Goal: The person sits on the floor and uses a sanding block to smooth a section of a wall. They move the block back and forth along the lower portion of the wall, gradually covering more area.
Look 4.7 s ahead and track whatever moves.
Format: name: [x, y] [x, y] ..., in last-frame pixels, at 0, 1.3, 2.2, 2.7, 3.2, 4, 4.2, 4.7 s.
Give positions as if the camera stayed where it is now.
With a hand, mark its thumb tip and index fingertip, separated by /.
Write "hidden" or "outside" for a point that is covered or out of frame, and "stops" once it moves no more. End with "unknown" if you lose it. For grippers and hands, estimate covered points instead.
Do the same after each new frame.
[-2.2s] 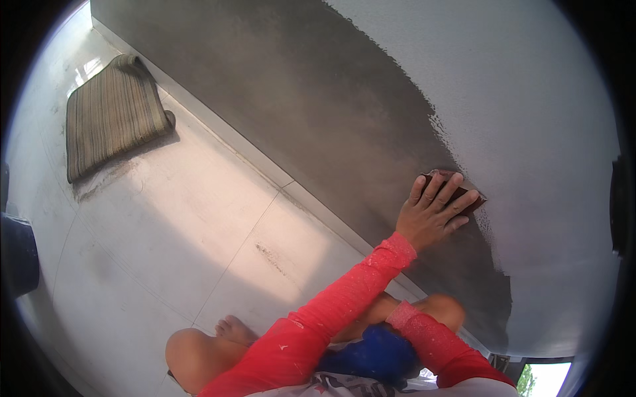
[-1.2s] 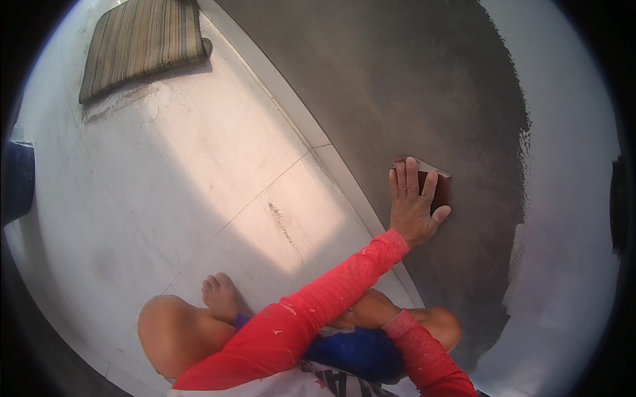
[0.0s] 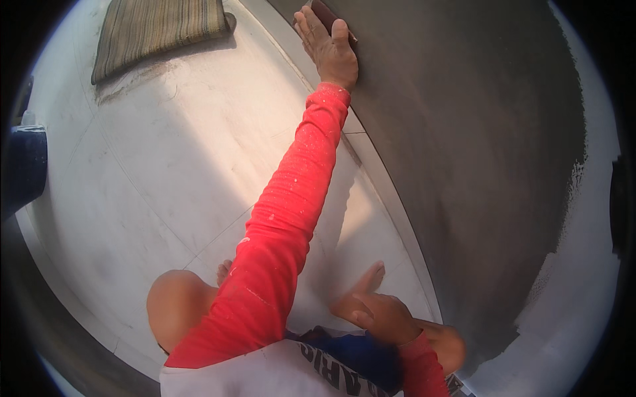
reddish-brown sanding block: [330, 25] [495, 158] outside hidden hidden outside [462, 55] [407, 23]
left hand: [362, 33]/[320, 16] [513, 176]/[489, 103] unknown
right hand: [357, 315]/[361, 305] [370, 322]/[378, 317] [434, 365]/[438, 358] [415, 273]/[419, 250] [357, 239]/[369, 222] [245, 268]/[265, 259] [242, 268]/[250, 253] [248, 246]/[252, 223]

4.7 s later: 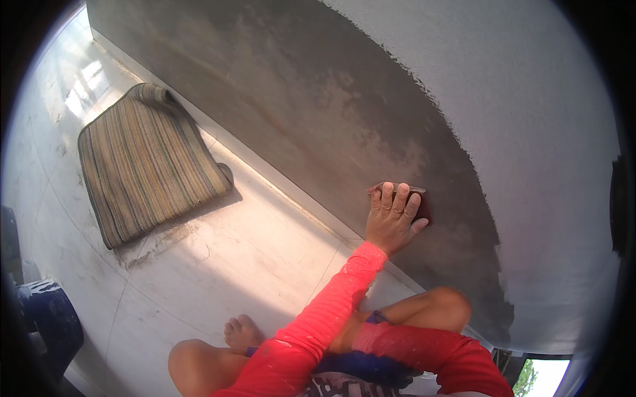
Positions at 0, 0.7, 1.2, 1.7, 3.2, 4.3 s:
reddish-brown sanding block: [400, 201] [341, 116] [278, 50] [337, 53] [255, 141] [347, 135]
left hand: [429, 214]/[413, 182] [388, 147]/[342, 102] [337, 43]/[274, 29] [436, 116]/[383, 62] [278, 142]/[249, 133] [378, 140]/[327, 113]
right hand: [322, 343]/[316, 328] [325, 346]/[319, 330] [326, 339]/[319, 325] [338, 350]/[331, 337] [330, 368]/[323, 355] [329, 359]/[321, 343]

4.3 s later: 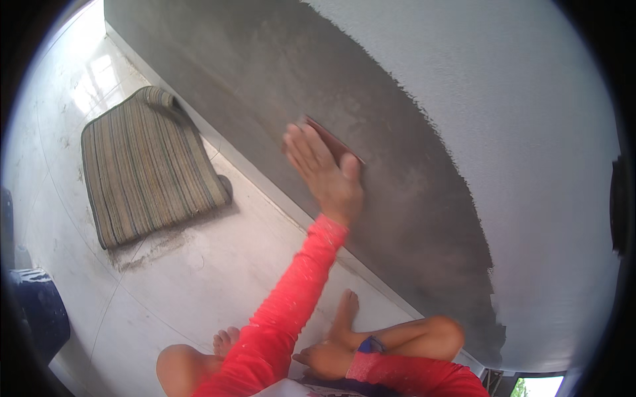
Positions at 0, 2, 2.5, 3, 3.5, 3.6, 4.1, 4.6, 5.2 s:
reddish-brown sanding block: [324, 149] [221, 12] [175, 5] [229, 76] [227, 119] [178, 95] [176, 108] [212, 130] [195, 82]
left hand: [355, 155]/[305, 126] [293, 27]/[241, 2] [201, 9]/[174, 0] [235, 87]/[201, 74] [232, 121]/[201, 107] [187, 95]/[167, 93] [183, 102]/[168, 103] [229, 127]/[203, 120] [214, 89]/[188, 77]
right hand: [308, 372]/[299, 357] [277, 359]/[291, 343] [251, 374]/[236, 350] outside/[189, 358] outside/[207, 380] outside/[208, 378] outside/[202, 368] outside/[197, 365] outside/[189, 378]

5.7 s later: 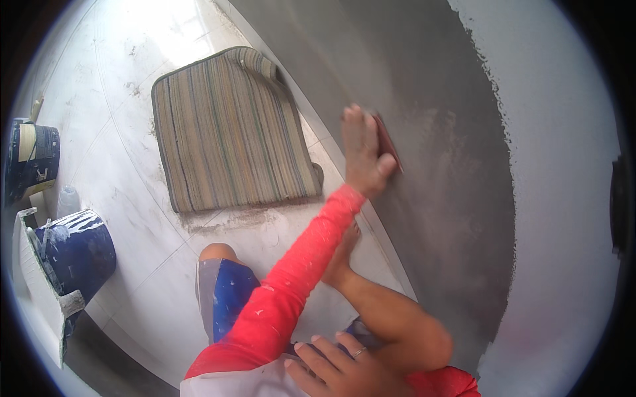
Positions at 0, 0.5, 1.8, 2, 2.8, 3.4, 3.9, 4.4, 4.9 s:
reddish-brown sanding block: [378, 145] [377, 161] hidden [609, 169] outside outside outside outside outside
left hand: [376, 157]/[352, 117] [380, 157]/[348, 135] unknown
right hand: outside/[292, 364] outside/[276, 362] [251, 367]/[251, 358] [239, 356]/[239, 348] [252, 358]/[240, 350] [183, 274]/[164, 268] [198, 209]/[199, 193] [235, 243]/[246, 227] [231, 241]/[237, 225]

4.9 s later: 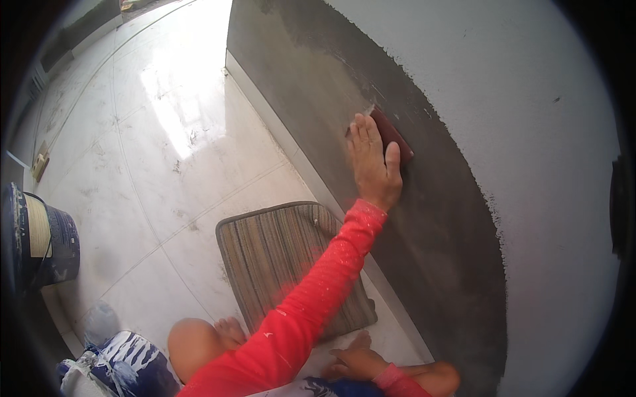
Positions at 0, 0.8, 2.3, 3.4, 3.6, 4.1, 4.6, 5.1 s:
reddish-brown sanding block: [380, 137] [420, 180] [448, 173] [379, 115] [340, 97] [334, 143] [346, 191] [384, 268]
left hand: [404, 158]/[376, 126] [438, 188]/[414, 148] [466, 187]/[450, 141] [393, 125]/[363, 94] [363, 108]/[332, 87] [347, 149]/[320, 132] [360, 197]/[333, 175] [395, 277]/[376, 250]
right hand: [336, 365]/[333, 351] [325, 355]/[322, 336] [334, 361]/[329, 349] [325, 366]/[323, 347] [327, 372]/[327, 358] [329, 368]/[330, 352] [316, 376]/[317, 362] [310, 386]/[310, 371]

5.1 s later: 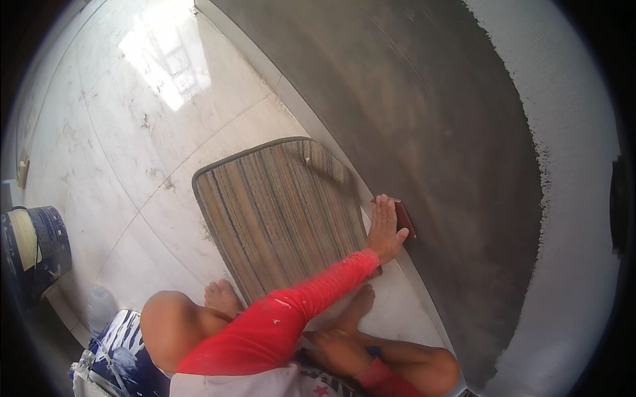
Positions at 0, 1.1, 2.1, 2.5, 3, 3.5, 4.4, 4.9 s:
reddish-brown sanding block: [395, 217] [377, 170] [361, 96] [422, 210] [421, 236] [351, 133] [420, 240] [439, 260]
left hand: [407, 230]/[386, 196] [392, 177]/[361, 149] [385, 111]/[346, 83] [432, 214]/[414, 176] [433, 238]/[409, 205] [369, 140]/[334, 119] [427, 245]/[405, 212] [448, 271]/[453, 248]
right hand: [310, 353]/[310, 336] [314, 359]/[314, 340] [320, 351]/[321, 331] [322, 339]/[321, 320] [310, 351]/[309, 338] [329, 357]/[329, 343] [324, 354]/[324, 342] [318, 355]/[317, 342]

